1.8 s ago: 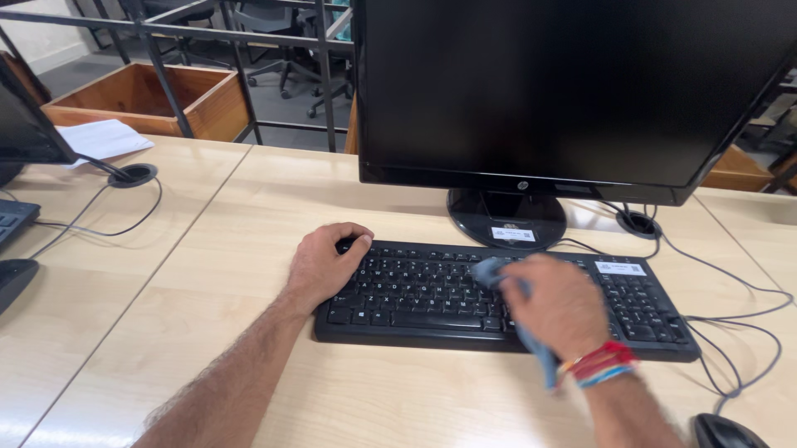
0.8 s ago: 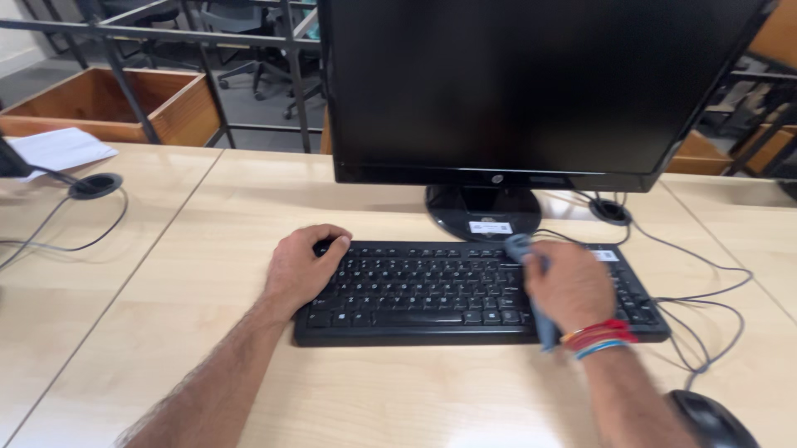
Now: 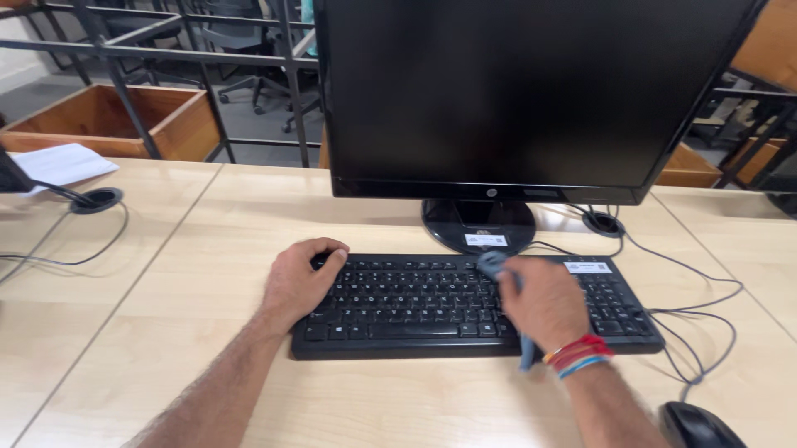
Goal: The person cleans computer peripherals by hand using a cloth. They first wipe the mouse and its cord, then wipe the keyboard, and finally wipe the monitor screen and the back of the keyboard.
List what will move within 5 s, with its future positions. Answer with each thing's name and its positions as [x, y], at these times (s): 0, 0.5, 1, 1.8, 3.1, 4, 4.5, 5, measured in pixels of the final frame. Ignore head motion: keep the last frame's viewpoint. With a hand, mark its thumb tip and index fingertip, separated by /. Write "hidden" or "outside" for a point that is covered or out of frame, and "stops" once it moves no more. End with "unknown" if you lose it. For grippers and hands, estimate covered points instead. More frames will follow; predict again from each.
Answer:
blue-grey cloth: [501, 270] [478, 286] [413, 316] [414, 310] [509, 265] [503, 266] [468, 280] [395, 281]
right hand: [501, 273]/[503, 266] [482, 293]/[482, 280] [413, 322]/[414, 316] [415, 327]/[413, 308] [511, 273]/[512, 264] [505, 273]/[511, 265] [472, 287]/[473, 275] [402, 294]/[405, 285]

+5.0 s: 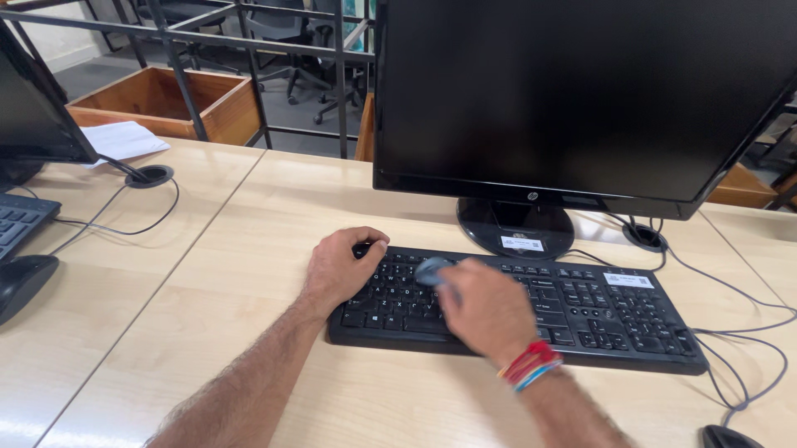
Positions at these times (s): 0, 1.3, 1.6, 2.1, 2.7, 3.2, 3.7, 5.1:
black keyboard: [514, 309] [514, 309] [514, 309] [514, 309] [548, 277] [550, 248] [535, 240] [505, 247]
blue-grey cloth: [436, 276] [509, 288] [483, 302] [477, 325] [496, 287] [497, 227] [497, 213] [386, 238]
left hand: [382, 245]/[382, 242] [394, 258]/[387, 247] [378, 246]/[373, 240] [375, 242]/[368, 244] [360, 226]/[372, 258] [355, 234]/[383, 227] [366, 226]/[358, 255] [337, 202]/[350, 194]
right hand: [443, 290]/[445, 281] [506, 285]/[511, 275] [464, 311]/[487, 301] [469, 360]/[462, 291] [499, 306]/[499, 262] [501, 239]/[504, 209] [500, 223]/[506, 201] [399, 264]/[387, 233]

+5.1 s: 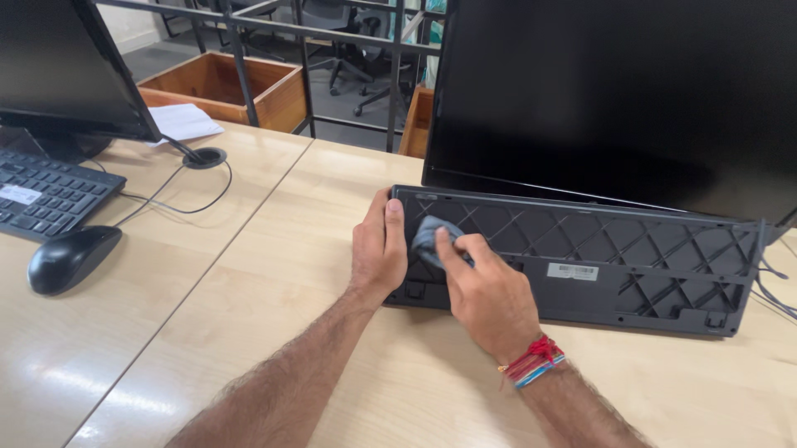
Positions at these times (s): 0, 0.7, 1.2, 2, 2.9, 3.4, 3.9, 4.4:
blue-grey cloth: [438, 241] [482, 233] [495, 236] [505, 249] [529, 242] [514, 253] [576, 241] [562, 243]
left hand: [391, 201]/[403, 192] [399, 204]/[402, 192] [406, 205]/[402, 190] stops
right hand: [450, 269]/[440, 236] [500, 251]/[496, 222] [510, 256]/[504, 226] [507, 268]/[505, 243] [529, 257]/[533, 227] [518, 261]/[525, 240] [579, 244]/[588, 229] [566, 247]/[578, 232]

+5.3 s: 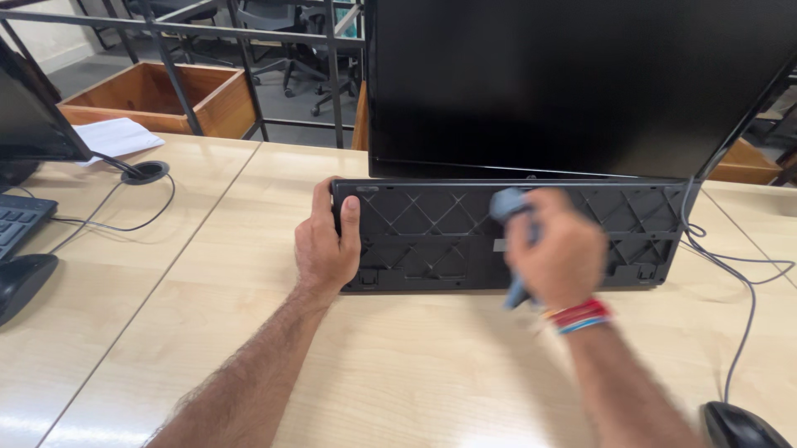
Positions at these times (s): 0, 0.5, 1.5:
blue-grey cloth: [513, 212] [483, 228] [583, 235]
right hand: [522, 212]/[532, 197] [484, 232]/[493, 220] [596, 207]/[603, 203]

